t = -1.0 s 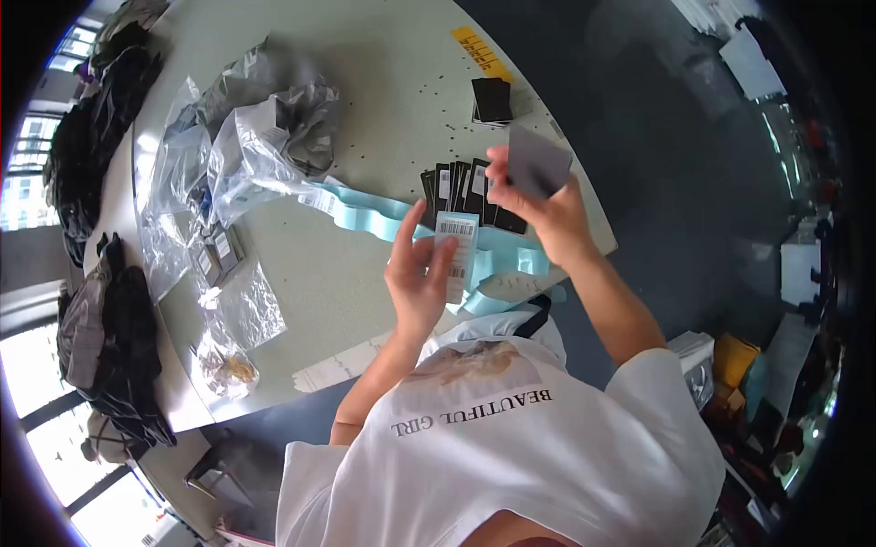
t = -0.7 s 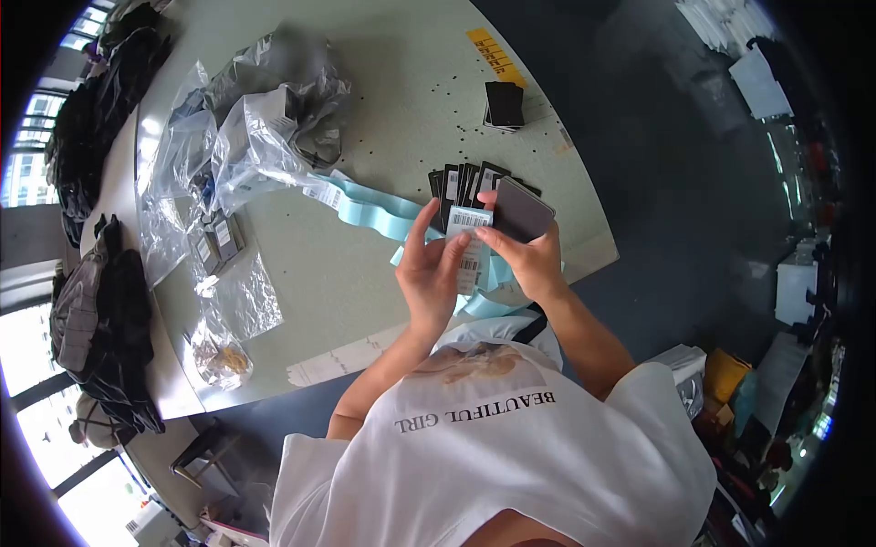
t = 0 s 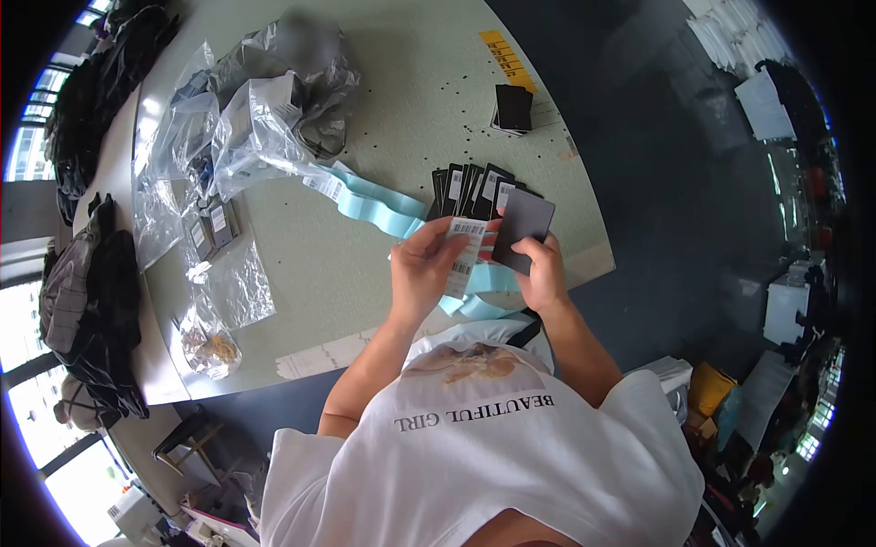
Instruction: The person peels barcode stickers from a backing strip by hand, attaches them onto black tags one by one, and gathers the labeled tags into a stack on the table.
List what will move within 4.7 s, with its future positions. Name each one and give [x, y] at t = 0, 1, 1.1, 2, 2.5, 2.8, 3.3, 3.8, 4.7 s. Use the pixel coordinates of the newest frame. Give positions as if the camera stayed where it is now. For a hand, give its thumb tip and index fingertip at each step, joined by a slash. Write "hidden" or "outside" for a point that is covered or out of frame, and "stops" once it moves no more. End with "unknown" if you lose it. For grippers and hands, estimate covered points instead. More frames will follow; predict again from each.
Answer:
black tag: [524, 228] [498, 234] [498, 234] [525, 224] [542, 249] [542, 229] [536, 204] stops
black tag: hidden hidden hidden hidden hidden [593, 246] [575, 235] [550, 241] [517, 240]
white barcode sticker: [464, 254] [487, 255] [487, 256] [526, 219] [539, 246] [546, 221] [539, 200] stops
light blue backing strip: [489, 280] [489, 280] [489, 280] [489, 280] [489, 280] [489, 280] [562, 272] [532, 279] [518, 294]
left hand: [461, 237]/[459, 226] [486, 237]/[484, 249] [487, 237]/[484, 250] [489, 274]/[494, 259] [514, 267]/[509, 258] [525, 246]/[521, 245] [513, 252]/[506, 210] [504, 248]/[503, 232] [508, 242]/[499, 257]
right hand: [517, 237]/[502, 212] [486, 252]/[475, 229] [486, 254]/[476, 229] [525, 220]/[513, 201] [551, 241]/[535, 228] [602, 239]/[591, 223] [550, 240]/[554, 216] [520, 243]/[522, 224] [503, 265]/[495, 238]

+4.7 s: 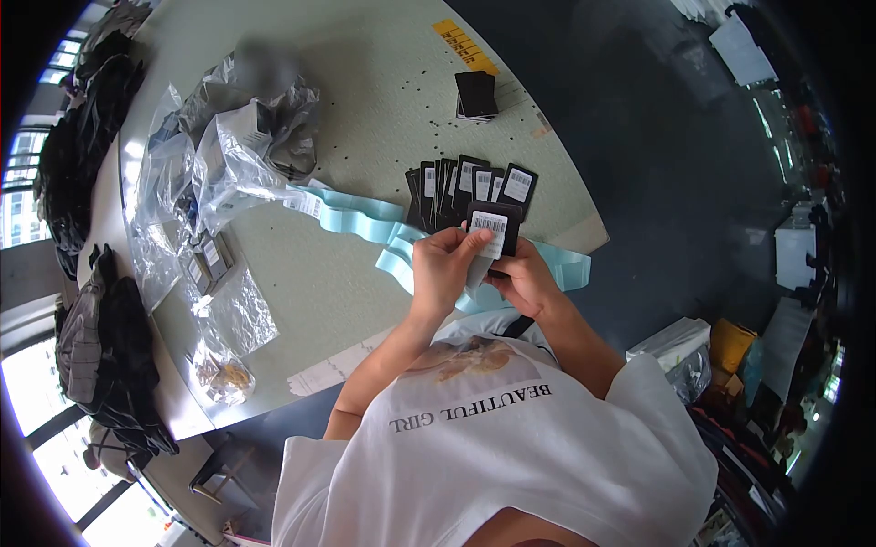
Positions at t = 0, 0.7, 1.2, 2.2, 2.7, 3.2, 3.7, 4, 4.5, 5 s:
black tag: [494, 230] [494, 230] [505, 238] [519, 230] [510, 241] [518, 260] [511, 205] [516, 198] [518, 193] [464, 203]
white barcode sticker: [486, 238] [487, 237] [497, 227] [517, 227] [507, 238] [518, 253] [512, 197] [517, 188] [519, 187] [467, 194]
light blue backing strip: [479, 293] [479, 293] [483, 283] [380, 408] [369, 397] hidden hidden hidden hidden hidden
left hand: [484, 233]/[478, 250] [485, 231]/[480, 250] [489, 239]/[478, 254] [333, 386]/[332, 387] [360, 397]/[355, 394] [501, 267]/[494, 248] [504, 214]/[493, 208] [506, 211]/[508, 207] [489, 200]/[476, 187] [436, 195]/[405, 197]
right hand: [484, 257]/[473, 231] [485, 259]/[472, 232] [511, 223]/[487, 218] [508, 236]/[510, 201] [499, 245]/[499, 216] [549, 231]/[537, 229] [569, 211]/[578, 197] [525, 226]/[517, 200] [521, 201]/[530, 179] [468, 209]/[480, 187]

